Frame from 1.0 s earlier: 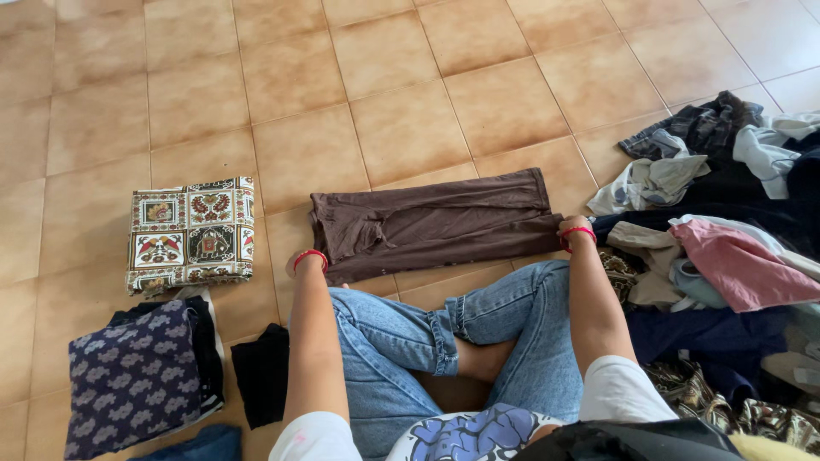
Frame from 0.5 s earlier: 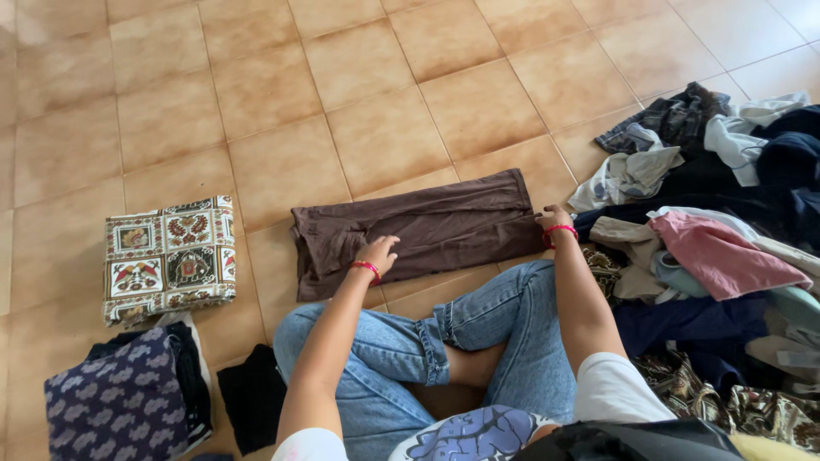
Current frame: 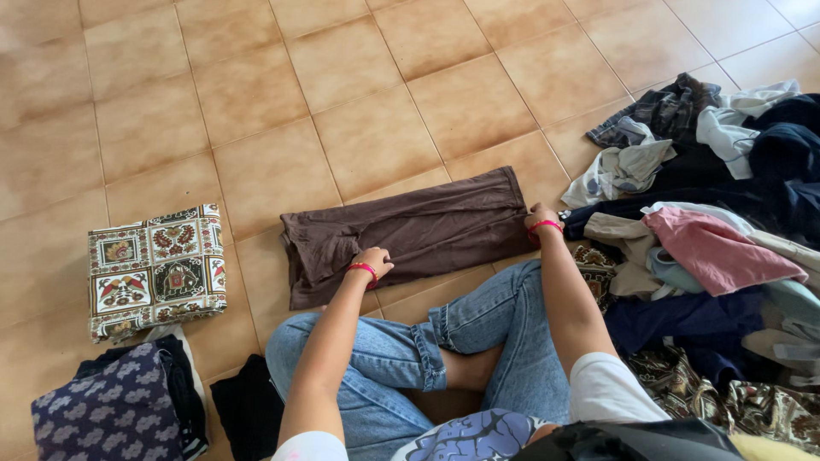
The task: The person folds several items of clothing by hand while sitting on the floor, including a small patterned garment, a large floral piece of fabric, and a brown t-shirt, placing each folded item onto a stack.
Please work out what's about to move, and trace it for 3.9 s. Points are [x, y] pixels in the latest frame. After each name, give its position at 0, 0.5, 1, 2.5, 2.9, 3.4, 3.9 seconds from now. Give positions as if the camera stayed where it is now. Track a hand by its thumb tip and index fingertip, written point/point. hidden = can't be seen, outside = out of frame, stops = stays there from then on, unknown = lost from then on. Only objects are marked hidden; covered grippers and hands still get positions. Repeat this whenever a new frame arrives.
left hand: [393, 265]/[388, 260] [391, 272]/[385, 264] [378, 265]/[377, 258] [379, 241]/[371, 231] [380, 241]/[372, 232] [475, 264]/[472, 247] [496, 278]/[496, 244]
right hand: [526, 216]/[531, 206] [529, 227]/[533, 214] [521, 216]/[533, 202] [455, 217]/[459, 204] [442, 227]/[450, 215] [490, 180]/[491, 165] [491, 172]/[487, 171]

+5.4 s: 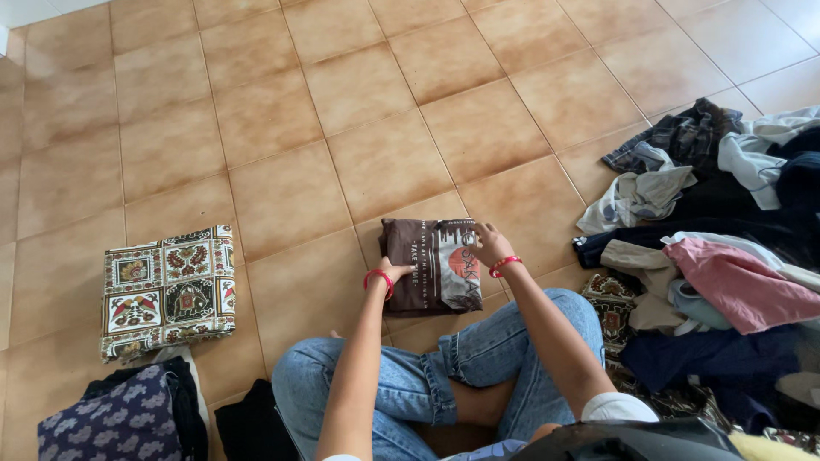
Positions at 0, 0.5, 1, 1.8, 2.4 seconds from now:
left hand: [415, 269]/[387, 259] [408, 290]/[381, 266] [391, 255]/[380, 242] [408, 219]/[400, 214] [408, 249]/[385, 226]
right hand: [468, 248]/[471, 225] [462, 309]/[455, 247] [461, 290]/[454, 246] [455, 295]/[448, 237] [455, 298]/[449, 235]

